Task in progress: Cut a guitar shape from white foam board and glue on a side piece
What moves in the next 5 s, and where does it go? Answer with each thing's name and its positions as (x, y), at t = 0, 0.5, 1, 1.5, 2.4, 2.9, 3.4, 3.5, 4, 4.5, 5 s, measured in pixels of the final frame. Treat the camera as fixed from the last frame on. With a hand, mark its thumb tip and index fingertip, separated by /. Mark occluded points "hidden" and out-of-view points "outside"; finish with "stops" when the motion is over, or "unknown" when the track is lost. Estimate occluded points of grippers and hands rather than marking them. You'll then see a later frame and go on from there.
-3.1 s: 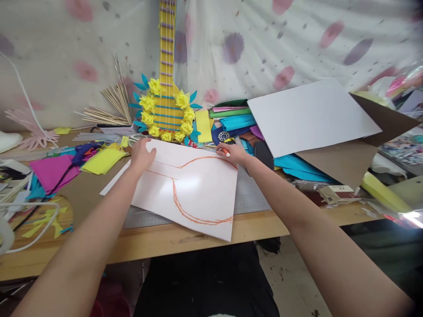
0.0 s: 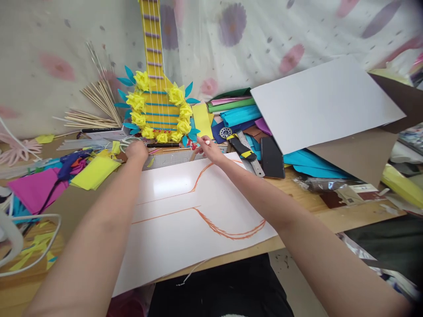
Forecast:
white foam board with orange guitar outline: (188, 211) (188, 211) (188, 211) (188, 211) (188, 211) (188, 211) (188, 211) (188, 211) (192, 210) (184, 211) (185, 193)
orange marker: (204, 144) (209, 145) (212, 147) (191, 157) (190, 157) (189, 155) (165, 145) (162, 144) (164, 154) stops
clear marker cap: hidden hidden hidden (166, 161) (175, 159) (175, 157) hidden hidden hidden hidden hidden
yellow and black utility knife: (241, 147) (241, 147) (241, 147) (241, 147) (241, 147) (241, 147) (234, 140) (233, 138) (238, 136) (249, 154) (238, 143)
right hand: (196, 138)/(198, 144) (211, 138)/(205, 145) (214, 142)/(214, 147) (197, 146)/(194, 155) (194, 144)/(191, 154) (189, 144)/(184, 153) (215, 146)/(218, 142) (228, 143)/(231, 138) (238, 142)/(239, 136) (240, 155)/(241, 152) (234, 146)/(234, 142)

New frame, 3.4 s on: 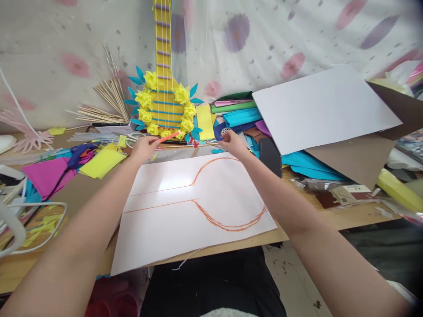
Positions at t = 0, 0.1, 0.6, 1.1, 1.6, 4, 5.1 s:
white foam board with orange guitar outline: (188, 203) (188, 203) (191, 202) (183, 204) (185, 187) stops
yellow and black utility knife: (235, 139) (233, 137) (238, 135) (248, 153) (238, 143) (154, 167) (143, 175)
right hand: (216, 144)/(219, 140) (229, 142)/(232, 137) (238, 141)/(239, 136) (239, 153)/(241, 151) (235, 146)/(234, 142) (160, 171)/(152, 162) (150, 176)/(140, 172)

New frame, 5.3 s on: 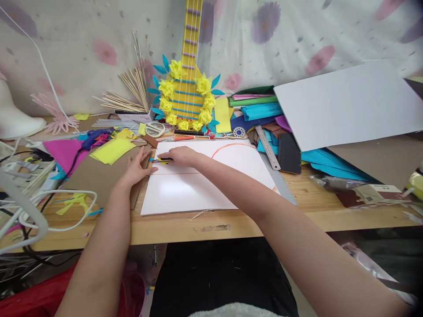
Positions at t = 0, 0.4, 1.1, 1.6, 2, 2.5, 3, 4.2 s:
yellow and black utility knife: (164, 160) (164, 161) (164, 160) (164, 161) (163, 160) (162, 160) (165, 160) (176, 159)
right hand: (170, 161)/(159, 158) (170, 162)/(159, 159) (171, 161)/(160, 159) (170, 161)/(160, 159) (168, 158)/(158, 159) (170, 156)/(158, 159) (173, 158)/(161, 158) (183, 159)/(170, 157)

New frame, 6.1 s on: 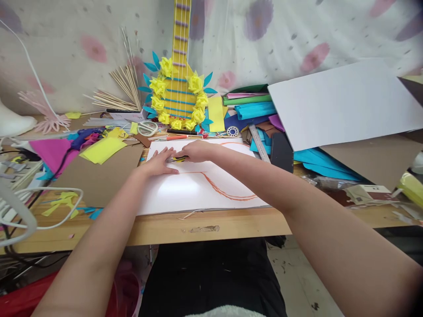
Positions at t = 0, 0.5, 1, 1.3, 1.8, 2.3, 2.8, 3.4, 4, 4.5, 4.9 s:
white foam board with orange guitar outline: (199, 174) (199, 174) (199, 174) (199, 174) (199, 174) (199, 174) (199, 174) (199, 174) (199, 174) (199, 174) (187, 180)
yellow and black utility knife: (180, 158) (184, 160) (187, 159) (190, 158) (195, 158) (200, 158) (205, 156) (209, 154) (210, 152) (210, 151) (203, 156)
right hand: (186, 160)/(173, 157) (191, 159)/(177, 157) (194, 159)/(181, 157) (197, 158)/(183, 157) (202, 158)/(189, 156) (207, 157)/(194, 156) (212, 155)/(199, 155) (215, 152)/(204, 154) (216, 148)/(208, 150) (218, 143)/(209, 148) (210, 151)/(202, 154)

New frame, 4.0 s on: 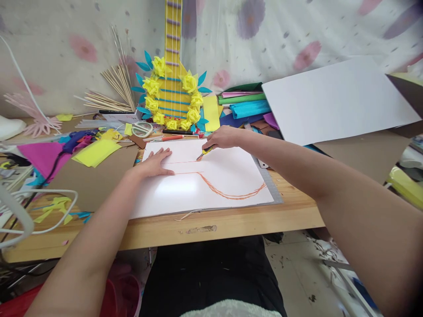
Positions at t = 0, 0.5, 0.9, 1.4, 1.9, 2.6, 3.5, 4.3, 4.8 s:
white foam board with orange guitar outline: (195, 174) (195, 174) (184, 181) stops
yellow and black utility knife: (206, 151) (206, 151) (199, 156) (198, 156) (198, 155) (199, 153) (200, 150) (204, 147) (209, 146)
left hand: (175, 174)/(173, 152) (175, 174)/(173, 152) (166, 172)/(166, 153) (193, 170)/(188, 150) stops
right hand: (212, 148)/(204, 150) (214, 142)/(205, 148) (206, 151)/(198, 154) (204, 152)/(196, 155) (203, 151)/(195, 154) (204, 149)/(196, 151) (204, 146)/(198, 149) (211, 143)/(201, 145) (215, 143)/(205, 142)

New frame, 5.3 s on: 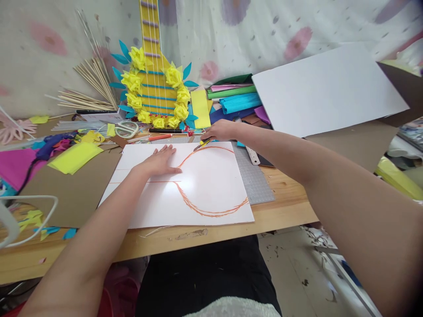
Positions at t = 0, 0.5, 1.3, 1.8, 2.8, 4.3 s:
white foam board with orange guitar outline: (174, 182) (174, 182) (168, 183) (154, 186) stops
yellow and black utility knife: (203, 144) (207, 143) (202, 142) (193, 142) (197, 141) (203, 143)
left hand: (181, 172)/(175, 150) (182, 171)/(176, 149) (175, 172)/(169, 150) (189, 160)/(180, 142) stops
right hand: (210, 140)/(200, 140) (214, 141)/(205, 140) (208, 140)/(200, 140) (199, 141)/(190, 141) (204, 140)/(193, 138) (211, 143)/(201, 140)

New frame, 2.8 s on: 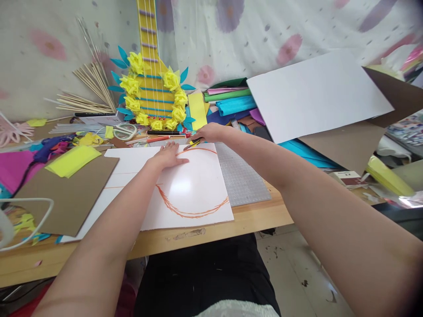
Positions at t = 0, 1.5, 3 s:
yellow and black utility knife: (194, 143) (201, 144) (209, 146)
right hand: (201, 142)/(190, 140) (208, 144)/(199, 142) (216, 147)/(209, 144)

